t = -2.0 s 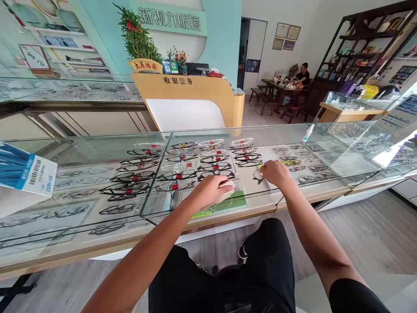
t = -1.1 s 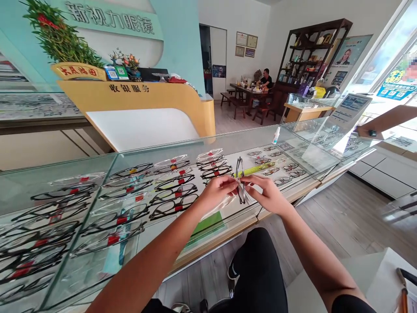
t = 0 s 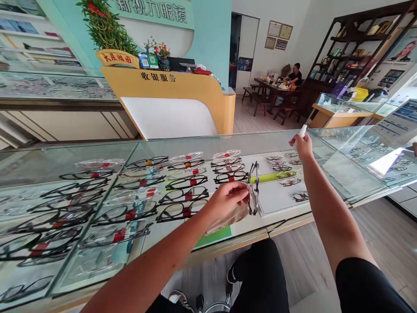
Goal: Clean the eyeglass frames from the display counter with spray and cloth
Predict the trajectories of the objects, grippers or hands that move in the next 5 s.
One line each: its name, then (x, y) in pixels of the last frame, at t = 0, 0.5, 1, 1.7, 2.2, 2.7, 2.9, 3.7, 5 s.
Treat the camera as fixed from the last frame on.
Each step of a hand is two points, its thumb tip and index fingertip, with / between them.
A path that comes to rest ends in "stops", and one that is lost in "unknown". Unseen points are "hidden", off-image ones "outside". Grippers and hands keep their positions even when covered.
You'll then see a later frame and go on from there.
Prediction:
dark-rimmed eyeglasses: (254, 189) (188, 157) (178, 173) (188, 172) (194, 175) (198, 169) (195, 173) (236, 143) (205, 157)
small white spray bottle: (299, 135) (212, 145) (195, 161) (173, 166) (160, 170) (159, 165) (159, 163) (147, 170) (137, 184)
left hand: (254, 191)/(251, 193) (190, 171)/(195, 169) (181, 182)/(188, 182) (188, 177)/(190, 178) (150, 166)/(163, 167) unknown
right hand: (291, 135)/(295, 137) (204, 143)/(205, 147) (185, 171)/(181, 167) (185, 176)/(191, 177) (200, 179)/(205, 181) (200, 173)/(198, 173) (194, 179)/(193, 178) (235, 146)/(235, 149) (205, 159)/(209, 158)

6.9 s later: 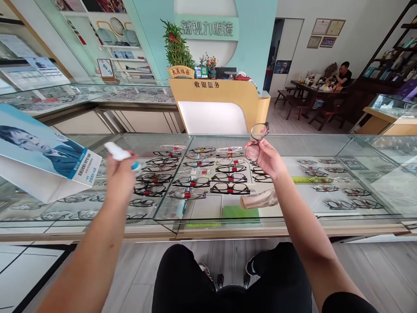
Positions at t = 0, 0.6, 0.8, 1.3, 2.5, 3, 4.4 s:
dark-rimmed eyeglasses: (256, 142) (269, 137) (270, 136) (268, 138) (261, 141) (230, 146) (232, 148)
small white spray bottle: (121, 156) (91, 188) stops
beige cleaning cloth: (259, 200) (259, 200) (259, 200) (273, 194) (227, 157) (218, 142) (228, 144)
left hand: (137, 158)/(128, 155) (113, 185)/(79, 180) (177, 180)/(171, 174) (275, 198)/(269, 197) (229, 138)/(225, 143) (218, 133)/(214, 138) (231, 142)/(230, 146)
right hand: (258, 143)/(260, 146) (268, 136)/(271, 139) (269, 135)/(271, 138) (267, 137)/(270, 140) (261, 143)/(263, 146) (230, 147)/(234, 149) (230, 150)/(232, 155)

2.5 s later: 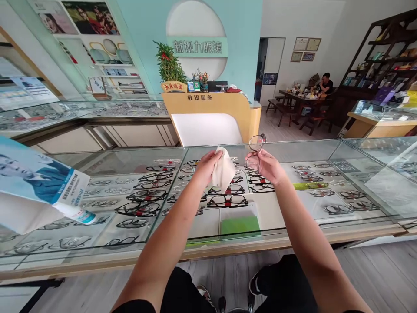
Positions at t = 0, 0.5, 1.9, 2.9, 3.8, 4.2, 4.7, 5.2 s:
dark-rimmed eyeglasses: (255, 152) (225, 160) (228, 162) (227, 163) (228, 163) (225, 165) stops
beige cleaning cloth: (223, 170) (213, 156) (223, 158) (221, 157) (222, 156) (221, 161) (221, 163) (221, 158)
left hand: (224, 151)/(220, 156) (213, 148)/(209, 152) (226, 155)/(225, 159) (231, 160)/(227, 158) (231, 161)/(227, 158) (229, 156)/(225, 160) (220, 152)/(222, 160) (230, 159)/(226, 158)
right hand: (256, 154)/(258, 156) (225, 160)/(230, 162) (226, 164)/(228, 168) (226, 164)/(226, 168) (227, 165)/(226, 168) (224, 167)/(223, 171) stops

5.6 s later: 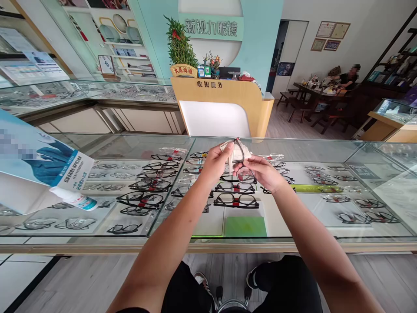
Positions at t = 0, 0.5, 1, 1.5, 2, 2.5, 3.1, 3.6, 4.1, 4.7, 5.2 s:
dark-rimmed eyeglasses: (242, 161) (245, 160) (241, 163) (246, 160) (241, 164) (243, 157) (252, 147) (251, 149) (248, 151) (248, 151) (253, 147)
beige cleaning cloth: (236, 154) (238, 150) (234, 152) (240, 155) (234, 153) (237, 150) (247, 164) (245, 163) (243, 163) (244, 162) (248, 160)
left hand: (237, 143)/(236, 155) (245, 160)/(243, 152) (246, 149)/(238, 154) (243, 154)/(244, 153) (248, 151)/(239, 156) (234, 142)/(237, 148) (248, 153)/(250, 160) (250, 153)/(251, 159) (254, 158)/(247, 163) (257, 164)/(251, 158) (261, 168)/(255, 159)
right hand: (242, 161)/(239, 167) (246, 159)/(244, 164) (240, 163)/(237, 169) (249, 161)/(247, 166) (241, 165)/(238, 169) (247, 155)/(245, 161) (257, 148)/(252, 151) (253, 151)/(252, 157) (251, 154)/(249, 158) (251, 152)/(245, 156) (255, 149)/(248, 151)

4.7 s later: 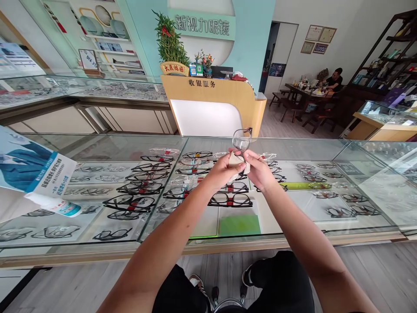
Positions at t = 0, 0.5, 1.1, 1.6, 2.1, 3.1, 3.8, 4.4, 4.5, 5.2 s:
left hand: (250, 164)/(244, 158) (254, 167)/(248, 158) (253, 162)/(245, 157) (238, 150)/(236, 158) (240, 152)/(243, 160) (247, 155)/(241, 155) (247, 159)/(251, 157) (256, 172)/(251, 158) (256, 171)/(251, 157) (253, 162)/(247, 155)
right hand: (244, 152)/(238, 155) (248, 148)/(241, 151) (245, 150)/(237, 153) (242, 153)/(237, 168) (246, 149)/(240, 151) (241, 155)/(234, 148) (249, 146)/(242, 153) (250, 147)/(243, 153) (250, 146)/(243, 154) (246, 150)/(238, 153)

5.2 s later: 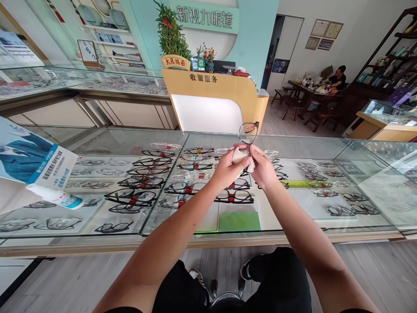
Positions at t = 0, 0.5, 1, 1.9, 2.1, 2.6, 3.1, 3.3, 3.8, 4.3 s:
dark-rimmed eyeglasses: (248, 144) (247, 144) (248, 146) (259, 141) (252, 148) (245, 154) (228, 89) (226, 65) (239, 72) (245, 79)
beige cleaning cloth: (242, 157) (242, 162) (240, 159) (219, 151) (225, 155) (228, 156) (176, 74) (159, 67) (185, 100) (204, 101)
left hand: (256, 159)/(249, 151) (245, 150)/(249, 151) (247, 151)/(248, 150) (234, 145)/(219, 158) (243, 157)/(232, 139) (245, 162)/(240, 136) (223, 109)/(199, 49) (222, 80)/(175, 18) (232, 94)/(178, 33) (239, 104)/(205, 52)
right hand: (249, 146)/(240, 149) (251, 145)/(242, 149) (247, 147)/(238, 148) (262, 142)/(258, 152) (256, 148)/(254, 159) (253, 155)/(254, 169) (304, 52)/(293, 76) (294, 97)/(291, 57) (260, 109)/(286, 47) (258, 108)/(277, 69)

